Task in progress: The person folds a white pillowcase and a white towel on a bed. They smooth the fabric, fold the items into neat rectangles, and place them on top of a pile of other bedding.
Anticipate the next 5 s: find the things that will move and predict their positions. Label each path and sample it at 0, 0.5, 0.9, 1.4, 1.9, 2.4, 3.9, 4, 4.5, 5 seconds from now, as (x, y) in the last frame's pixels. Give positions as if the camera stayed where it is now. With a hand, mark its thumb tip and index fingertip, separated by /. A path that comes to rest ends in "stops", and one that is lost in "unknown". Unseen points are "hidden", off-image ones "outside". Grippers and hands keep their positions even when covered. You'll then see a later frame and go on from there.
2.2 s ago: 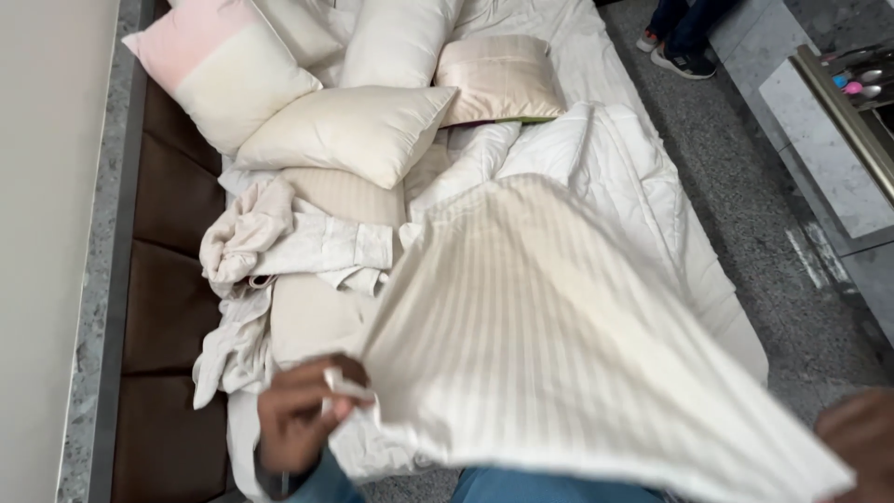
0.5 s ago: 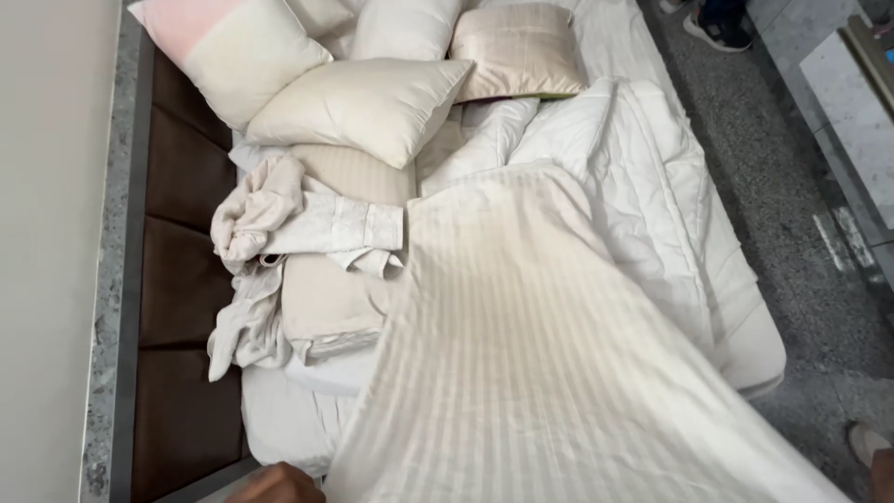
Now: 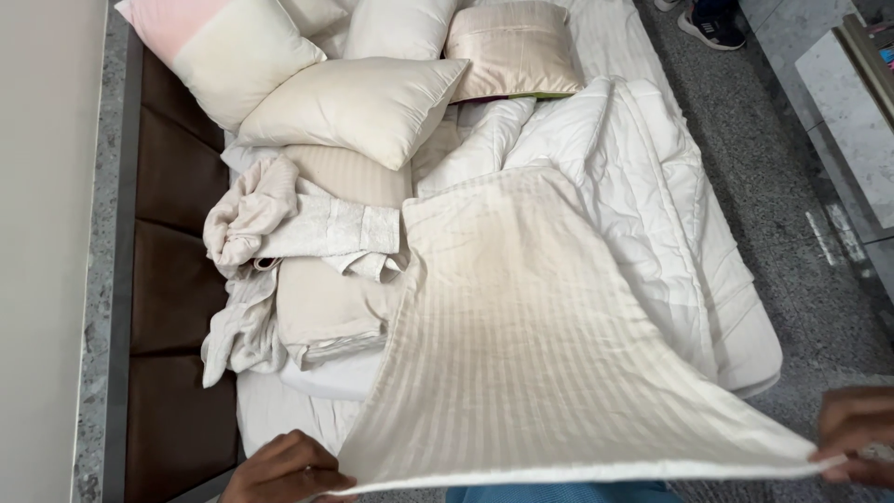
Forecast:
cream striped pillowcase: (517, 335) (505, 255) (499, 255) (500, 260) (503, 257) (505, 278) (512, 301) (520, 294) (497, 178) (507, 285)
left hand: (342, 486)/(345, 478) (372, 210)/(369, 204) (430, 269)/(411, 257) (416, 308)/(397, 311) (406, 318)/(409, 318) (386, 342)/(389, 328) (439, 350)/(442, 341) (430, 318)/(435, 315) (396, 267)/(388, 249) (444, 337)/(437, 337)
right hand: (827, 469)/(814, 456) (647, 184)/(654, 187) (588, 260)/(605, 245) (594, 294)/(598, 311) (605, 303)/(609, 311) (621, 341)/(618, 348) (583, 272)/(577, 275) (587, 254)/(582, 263) (599, 223)/(597, 210) (571, 319)/(578, 317)

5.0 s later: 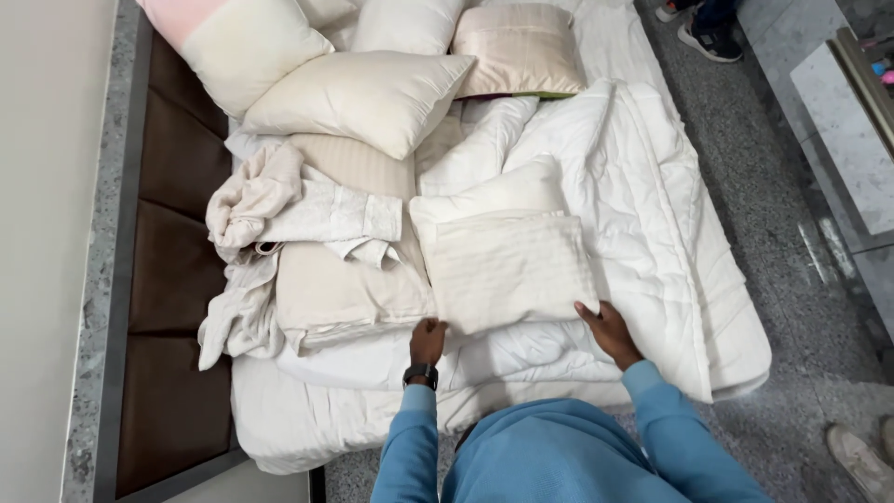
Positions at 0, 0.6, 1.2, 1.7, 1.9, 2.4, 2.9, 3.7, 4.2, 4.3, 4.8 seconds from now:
cream striped pillowcase: (510, 272) (513, 270) (511, 273) (514, 252) (512, 256) (513, 253) (509, 254) (510, 257) (571, 277) (571, 291) (612, 309)
left hand: (446, 323)/(439, 323) (458, 306)/(447, 283) (470, 345)/(489, 336) (458, 252)/(438, 243) (451, 257)/(435, 251) (505, 271)/(493, 241) (488, 258)/(451, 229) (454, 245)/(445, 256) (551, 289)/(549, 281) (561, 284)/(561, 284) (601, 300)/(603, 294)
right hand: (573, 306)/(579, 305) (586, 315)/(596, 291) (561, 319)/(560, 309) (553, 222)/(567, 202) (529, 270)/(541, 246) (492, 271)/(497, 235) (510, 254)/(532, 217) (558, 245)/(577, 220) (568, 276)/(563, 251) (581, 284)/(572, 270) (605, 341)/(598, 329)

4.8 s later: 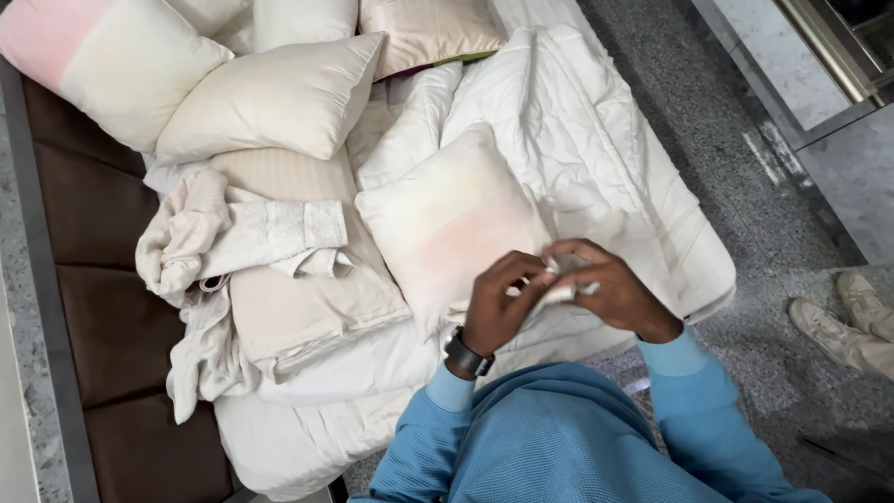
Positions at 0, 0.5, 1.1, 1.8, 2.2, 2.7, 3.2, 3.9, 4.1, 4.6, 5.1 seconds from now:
cream striped pillowcase: (556, 279) (607, 293) (609, 315) (471, 205) (470, 277) (415, 229) (406, 167) (362, 106) (360, 109) (380, 123) (371, 123)
left hand: (541, 274)/(543, 267) (547, 335)/(540, 316) (529, 341)/(518, 329) (420, 294)/(432, 285) (458, 377)/(463, 367) (434, 271)/(426, 258) (427, 253)/(427, 262) (442, 245)/(430, 224) (453, 234)/(425, 213) (452, 235)/(415, 221) (447, 233)/(403, 223)
right hand: (557, 312)/(548, 302) (605, 296)/(605, 277) (654, 300)/(650, 290) (570, 237)/(582, 204) (560, 345)/(553, 338) (532, 248)/(529, 234) (505, 232)/(513, 228) (444, 245)/(433, 223) (439, 243)/(432, 216) (452, 241)/(460, 202) (456, 231)/(480, 190)

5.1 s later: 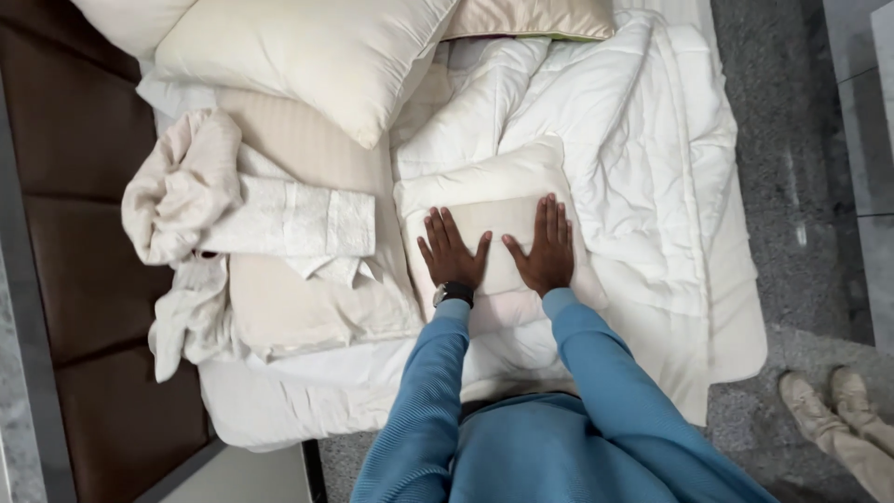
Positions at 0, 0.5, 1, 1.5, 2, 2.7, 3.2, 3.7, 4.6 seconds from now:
cream striped pillowcase: (500, 245) (441, 428) outside outside (129, 483) (51, 466) stops
cream striped pillowcase: (182, 186) (182, 186) (182, 186) (182, 186) (182, 186) (182, 186) (167, 173) (283, 257) (278, 277)
left hand: (491, 236)/(442, 211) (448, 296)/(423, 291) (390, 442)/(347, 417) (317, 454)/(303, 455) (225, 418)/(212, 429) (259, 288)/(268, 288) (214, 204)/(203, 196) (302, 384)/(309, 367) (299, 275)/(302, 262)
right hand: (504, 240)/(544, 199) (507, 283)/(529, 253) (450, 423)/(451, 386) (349, 403)/(340, 370) (211, 395)/(190, 375) (342, 329)/(343, 302) (309, 312)/(317, 282) (407, 284)/(403, 271) (402, 344)/(381, 305)

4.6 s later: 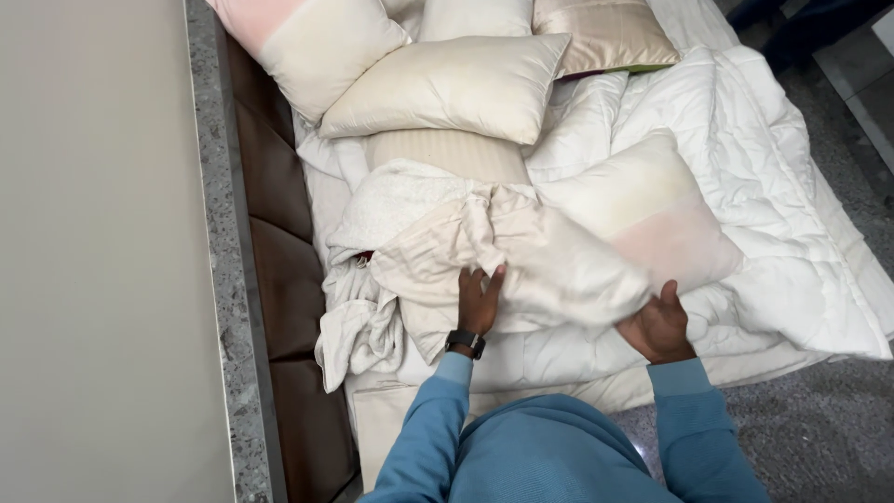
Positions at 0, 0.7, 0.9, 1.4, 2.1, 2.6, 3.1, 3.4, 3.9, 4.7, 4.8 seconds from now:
cream striped pillowcase: (510, 258) (532, 271) (505, 282) (494, 284) (509, 297) (547, 277) (532, 292) (522, 289) (536, 284) (539, 286) (544, 286)
left hand: (504, 271)/(490, 270) (475, 253)/(457, 240) (538, 292)/(532, 266) (531, 306)/(547, 300) (483, 272)/(487, 263) (508, 292)/(497, 276) (489, 280)/(485, 270) (484, 280)/(464, 291) (493, 276)/(493, 254) (511, 290)/(509, 280) (515, 292)/(508, 288)
right hand: (668, 273)/(621, 258) (643, 270)/(658, 253) (581, 295)/(573, 282) (562, 304)/(564, 255) (546, 350)/(527, 321) (609, 252)/(622, 239) (571, 296)/(574, 279) (558, 330)/(552, 300) (580, 279)/(572, 258) (587, 273)/(578, 244) (588, 275)/(578, 250)

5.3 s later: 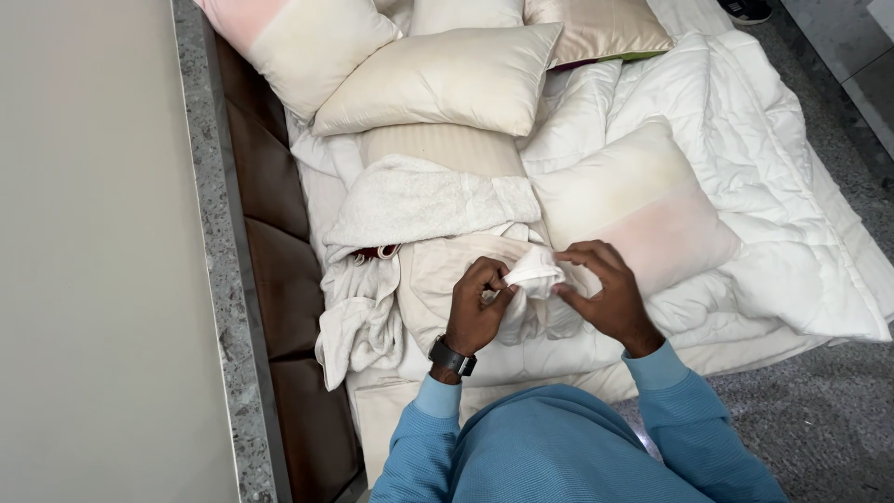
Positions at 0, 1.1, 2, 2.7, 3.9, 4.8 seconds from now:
cream striped pillowcase: (534, 284) (543, 295) (524, 262) (521, 257) (490, 288) (486, 280)
left hand: (515, 289)/(502, 287) (497, 314)/(495, 311) (376, 259)/(359, 249) (392, 301)/(400, 248) (348, 275)/(338, 279) (373, 224)/(386, 211)
right hand: (560, 284)/(561, 258) (613, 251)/(628, 244) (698, 225)/(712, 226) (677, 224)/(658, 228) (643, 283)/(657, 292) (590, 283)/(590, 267)

